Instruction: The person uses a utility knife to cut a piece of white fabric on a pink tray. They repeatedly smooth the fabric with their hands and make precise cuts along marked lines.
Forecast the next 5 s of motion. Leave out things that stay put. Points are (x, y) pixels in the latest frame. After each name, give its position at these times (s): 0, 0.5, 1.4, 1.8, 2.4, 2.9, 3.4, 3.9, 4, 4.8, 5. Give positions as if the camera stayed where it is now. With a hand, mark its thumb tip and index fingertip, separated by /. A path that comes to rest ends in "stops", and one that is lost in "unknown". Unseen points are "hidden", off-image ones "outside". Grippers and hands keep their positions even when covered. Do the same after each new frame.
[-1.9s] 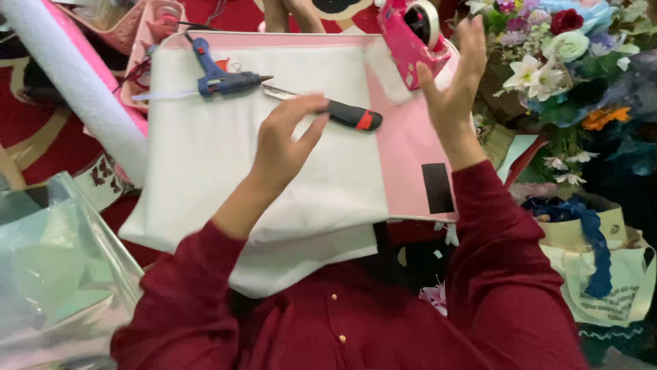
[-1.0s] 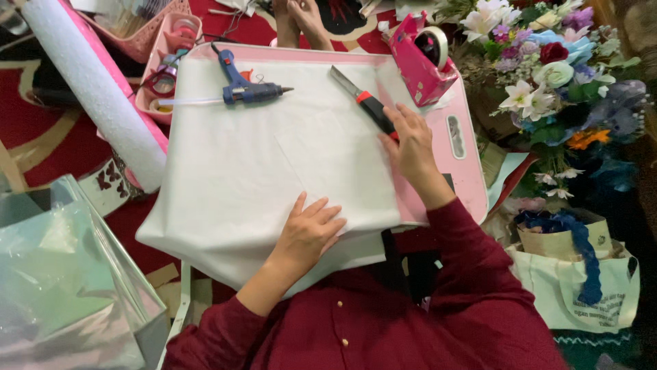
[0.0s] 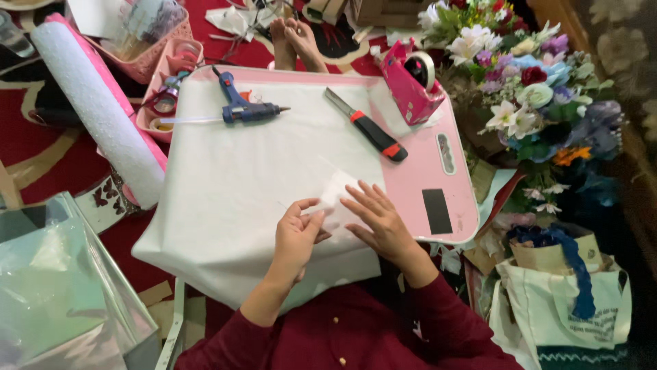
small white fabric piece: (337, 195) (317, 204) (330, 190) (332, 179) (334, 183) (330, 188) (328, 189) stops
left hand: (320, 214)/(319, 201) (307, 208)/(293, 188) (342, 240)/(318, 216) (349, 240)/(325, 209) (316, 207)/(303, 189) stops
right hand: (343, 224)/(339, 200) (331, 228)/(326, 197) (349, 180)/(333, 174) (334, 200)/(327, 185) (335, 215)/(330, 195) (335, 218)/(328, 202) stops

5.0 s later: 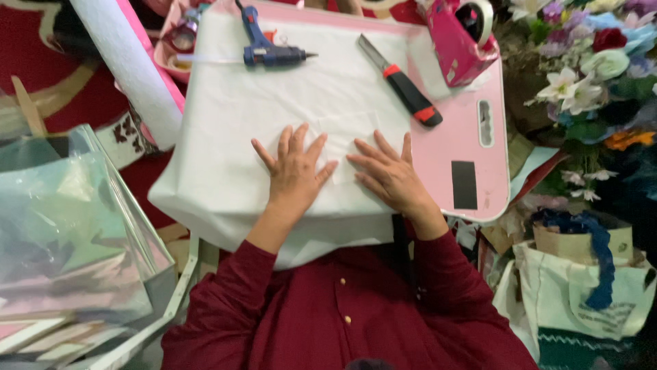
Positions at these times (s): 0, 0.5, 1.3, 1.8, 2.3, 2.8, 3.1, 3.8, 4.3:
left hand: (334, 163)/(324, 138) (350, 154)/(352, 131) (348, 157)/(344, 133) (348, 158)/(349, 133) (349, 159)/(349, 136) (348, 162)/(348, 136) (347, 162)/(347, 135) (343, 157)/(347, 135) (342, 158)/(347, 135)

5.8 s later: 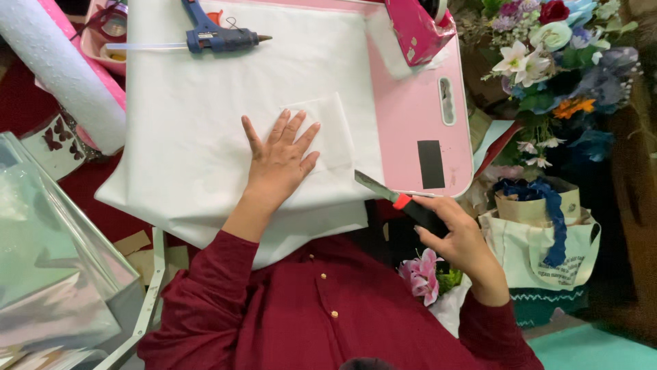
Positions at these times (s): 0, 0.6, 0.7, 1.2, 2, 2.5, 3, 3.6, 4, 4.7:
black and red utility knife: (409, 206) (363, 180) (361, 176) (366, 176) (365, 160) (371, 162) (358, 142) (367, 147) (361, 131) (339, 55)
right hand: (415, 229)/(411, 195) (363, 212)/(372, 179) (359, 207)/(368, 175) (364, 203)/(371, 174) (368, 187)/(367, 158) (372, 188)/(374, 160) (361, 167)/(359, 139) (371, 171)/(371, 144) (367, 155)/(364, 127) (346, 78)/(340, 50)

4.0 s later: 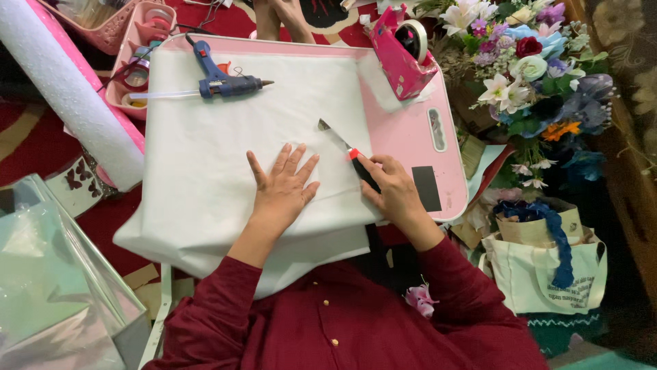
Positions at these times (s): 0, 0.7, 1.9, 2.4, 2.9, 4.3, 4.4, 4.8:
black and red utility knife: (357, 159) (334, 94) (342, 93) stops
pink tape dispenser: (402, 57) (402, 57) (402, 57) (402, 57) (428, 75) (432, 47) (425, 53) (424, 65)
small white fabric piece: (316, 162) (316, 162) (312, 154) (365, 125) (409, 46) (388, 74) (390, 79) (399, 90)
left hand: (319, 184)/(316, 158) (319, 185)/(317, 159) (318, 175)/(293, 135) (343, 132)/(347, 119) (382, 49)/(369, 59) (388, 81)/(366, 47) (390, 87)/(375, 48) (356, 139)/(358, 115)
right hand: (364, 181)/(360, 156) (342, 114)/(335, 90) (333, 149)/(331, 133) (375, 122)/(379, 101) (414, 77)/(442, 55) (422, 74)/(449, 53) (415, 80)/(442, 54) (441, 66)/(483, 44)

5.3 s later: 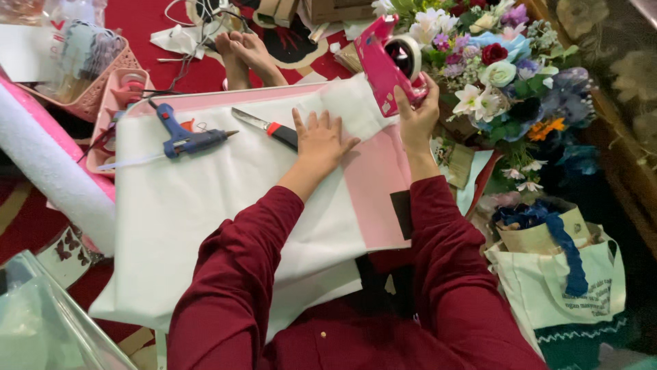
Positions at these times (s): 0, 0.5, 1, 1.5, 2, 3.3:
pink tape dispenser: (391, 66) (396, 66) (386, 72) (377, 76) (362, 82) (362, 82)
left hand: (358, 137)/(339, 117) (375, 136)/(357, 113) (387, 134)/(366, 106) (395, 146)/(375, 123) (347, 200)/(338, 172) (285, 319)/(294, 303)
right hand: (394, 87)/(421, 73) (403, 88)/(425, 76) (393, 92)/(416, 76) (383, 95)/(406, 76) (374, 94)/(424, 62) (328, 252)/(320, 237)

